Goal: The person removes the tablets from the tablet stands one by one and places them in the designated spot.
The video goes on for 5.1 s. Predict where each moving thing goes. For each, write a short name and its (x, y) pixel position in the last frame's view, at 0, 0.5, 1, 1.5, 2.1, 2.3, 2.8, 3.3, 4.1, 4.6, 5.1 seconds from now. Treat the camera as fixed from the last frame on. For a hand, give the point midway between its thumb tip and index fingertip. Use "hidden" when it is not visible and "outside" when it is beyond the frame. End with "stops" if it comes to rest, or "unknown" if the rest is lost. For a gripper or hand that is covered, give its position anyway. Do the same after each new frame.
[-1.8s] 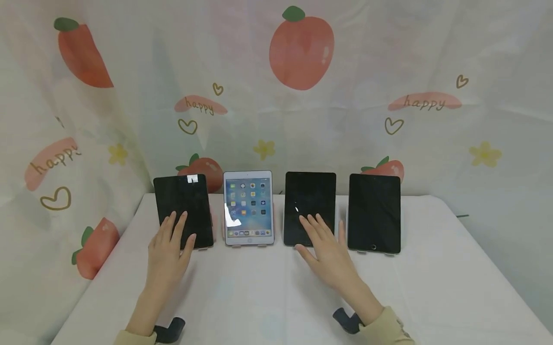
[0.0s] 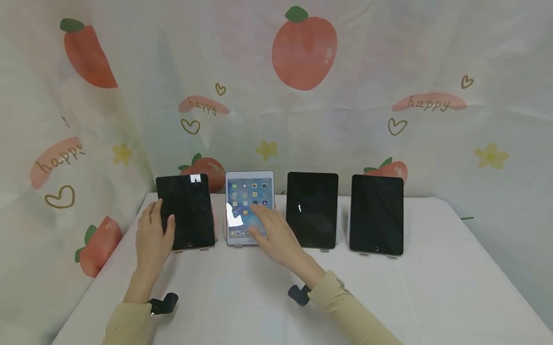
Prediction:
black tablet: (186, 211) (186, 211) (186, 211) (186, 211) (186, 211) (186, 211) (186, 211) (185, 211) (184, 212) (181, 214) (177, 223)
left hand: (177, 208) (173, 205) (169, 200) (168, 194) (164, 189) (166, 189) (169, 187) (169, 187) (166, 188) (161, 189) (157, 197)
right hand: (259, 216) (243, 208) (231, 197) (223, 190) (220, 184) (218, 183) (218, 182) (218, 183) (217, 185) (216, 186) (213, 194)

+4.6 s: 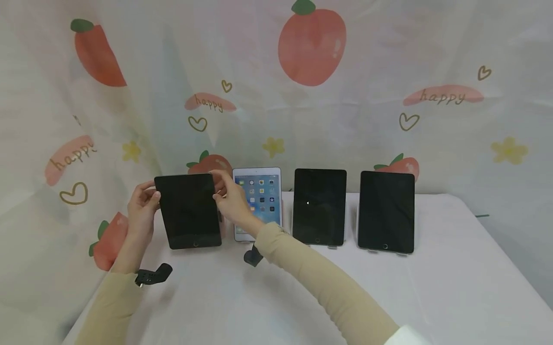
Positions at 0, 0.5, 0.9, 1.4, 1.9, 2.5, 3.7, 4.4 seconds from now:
black tablet: (188, 211) (184, 220) (183, 233) (185, 249) (183, 263) (184, 278) (185, 287) (184, 291)
left hand: (170, 186) (166, 194) (165, 204) (167, 215) (168, 228) (173, 240) (177, 250) (178, 255)
right hand: (223, 184) (220, 191) (221, 202) (224, 215) (222, 228) (224, 239) (226, 250) (226, 256)

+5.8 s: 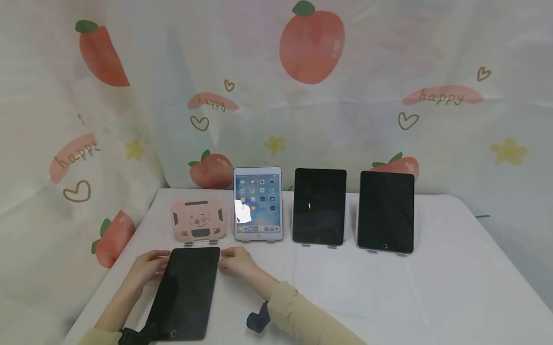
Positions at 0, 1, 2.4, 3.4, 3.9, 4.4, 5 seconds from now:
black tablet: (186, 291) (166, 278) stops
left hand: (178, 254) (198, 242) (234, 209) (241, 187) (242, 180) stops
right hand: (230, 258) (252, 246) (288, 208) (291, 181) (291, 178) stops

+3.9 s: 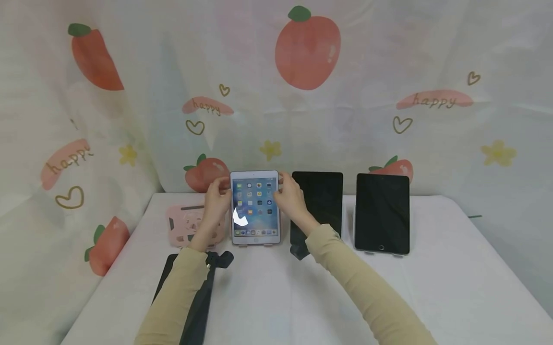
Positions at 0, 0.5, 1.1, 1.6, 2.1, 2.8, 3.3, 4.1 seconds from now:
white tablet with lit screen: (255, 207) (255, 207) (255, 207) (254, 207) (253, 209) (251, 217) (248, 237) (251, 265)
left hand: (239, 184) (241, 182) (240, 181) (240, 182) (238, 184) (232, 191) (231, 207) (232, 230)
right hand: (287, 181) (287, 179) (288, 178) (287, 178) (287, 180) (285, 185) (285, 204) (289, 229)

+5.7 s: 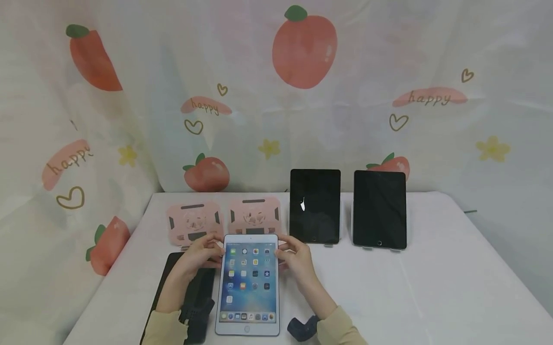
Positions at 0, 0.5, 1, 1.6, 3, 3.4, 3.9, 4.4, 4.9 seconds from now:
left hand: (236, 246) (238, 249) (240, 252) (238, 251) (254, 248) (265, 246) (274, 236) (287, 222) (293, 209)
right hand: (286, 242) (287, 247) (287, 250) (286, 251) (294, 245) (310, 238) (325, 230) (338, 217) (344, 205)

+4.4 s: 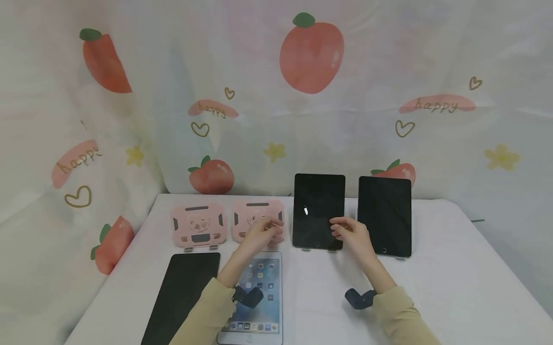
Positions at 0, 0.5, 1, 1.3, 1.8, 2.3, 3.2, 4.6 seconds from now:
left hand: (291, 226) (296, 213) (295, 196) (298, 190) (301, 183) (305, 185) (306, 186) (306, 195)
right hand: (342, 223) (349, 210) (354, 196) (358, 188) (356, 183) (354, 185) (354, 188) (359, 193)

